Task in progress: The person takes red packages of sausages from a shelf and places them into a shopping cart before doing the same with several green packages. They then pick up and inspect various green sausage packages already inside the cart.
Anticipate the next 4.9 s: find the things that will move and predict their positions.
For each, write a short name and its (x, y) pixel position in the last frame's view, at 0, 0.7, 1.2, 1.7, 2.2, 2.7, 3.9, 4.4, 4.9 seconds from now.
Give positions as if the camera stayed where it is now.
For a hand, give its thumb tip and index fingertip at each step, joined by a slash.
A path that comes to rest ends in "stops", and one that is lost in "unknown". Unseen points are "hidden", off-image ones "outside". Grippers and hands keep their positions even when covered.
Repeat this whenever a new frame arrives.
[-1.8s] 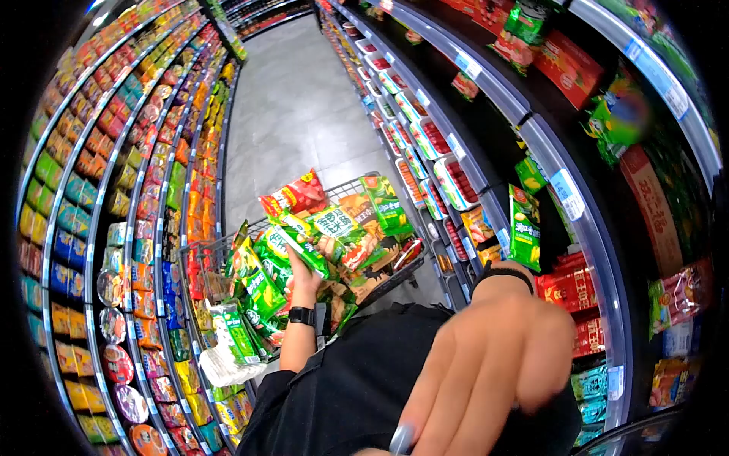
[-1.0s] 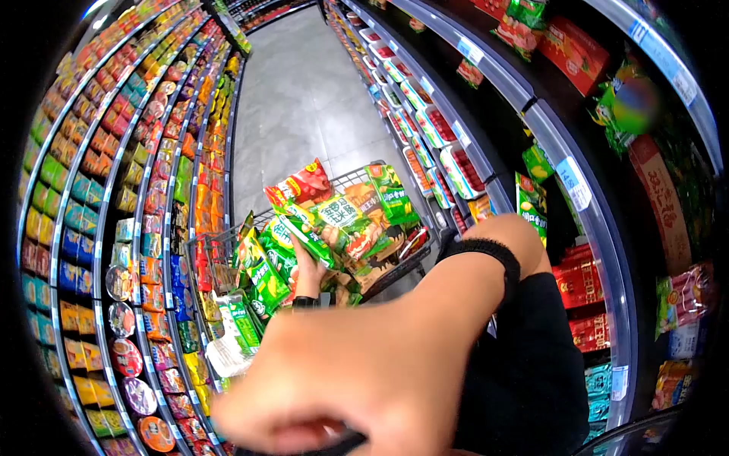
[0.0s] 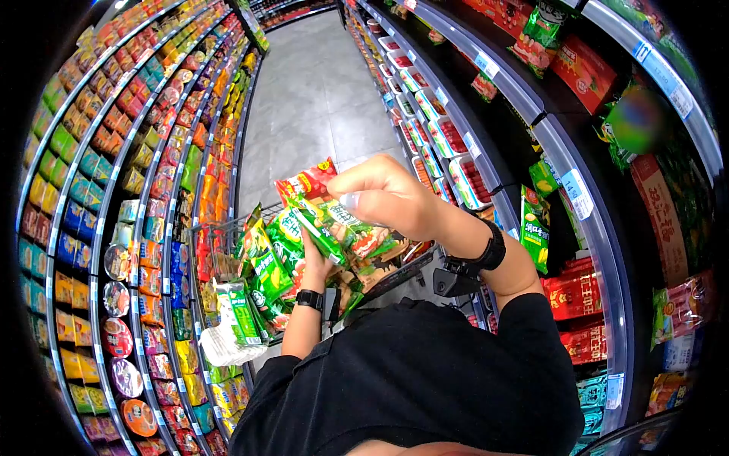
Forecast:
green sausage package: (319, 231) (318, 236) (265, 238) (269, 244) (396, 229) (523, 249) (536, 231) stops
green sausage package: (268, 264) (268, 264) (268, 264) (268, 264) (268, 264) (268, 264) (268, 264) (268, 264) (259, 249)
large green and white corn sausage bag: (289, 231) (289, 231) (289, 231) (289, 231) (289, 231) (289, 231) (289, 231) (273, 236) (284, 233)
left hand: (300, 224)/(323, 218) (292, 219)/(319, 214) (236, 250)/(262, 200) (243, 252)/(269, 209) (379, 221)/(388, 215) (515, 263)/(519, 231) (391, 255)/(389, 240) (300, 271)/(296, 261) (276, 262)/(246, 246)
right hand: (347, 202)/(368, 213) (422, 439)/outside (334, 257)/(307, 234) (311, 275)/(296, 236) (410, 246)/(423, 231) (534, 272)/(534, 273) (393, 229)/(395, 216) (311, 259)/(309, 233) (298, 262)/(292, 244)

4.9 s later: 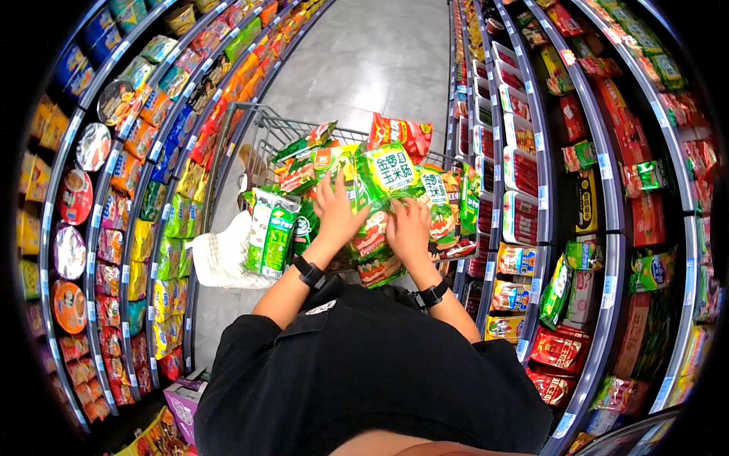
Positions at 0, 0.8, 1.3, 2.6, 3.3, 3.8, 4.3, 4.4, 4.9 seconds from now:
green sausage package: (338, 177) (335, 176) (319, 180) (349, 330) (280, 405) (263, 368) (258, 244) (256, 240) (252, 231)
left hand: (366, 207)/(340, 171) (359, 208)/(334, 171) (325, 198)/(307, 165) (372, 356)/(384, 324) (298, 426)/(298, 404) (277, 394)/(279, 367) (238, 282)/(229, 251) (235, 272)/(224, 245) (236, 254)/(231, 236)
right hand: (392, 220)/(397, 199) (353, 223)/(352, 205) (336, 207)/(332, 185) (408, 382)/(415, 373) (327, 445)/(322, 445) (300, 411)/(300, 405) (252, 293)/(264, 276) (247, 284)/(260, 270) (246, 271)/(268, 267)

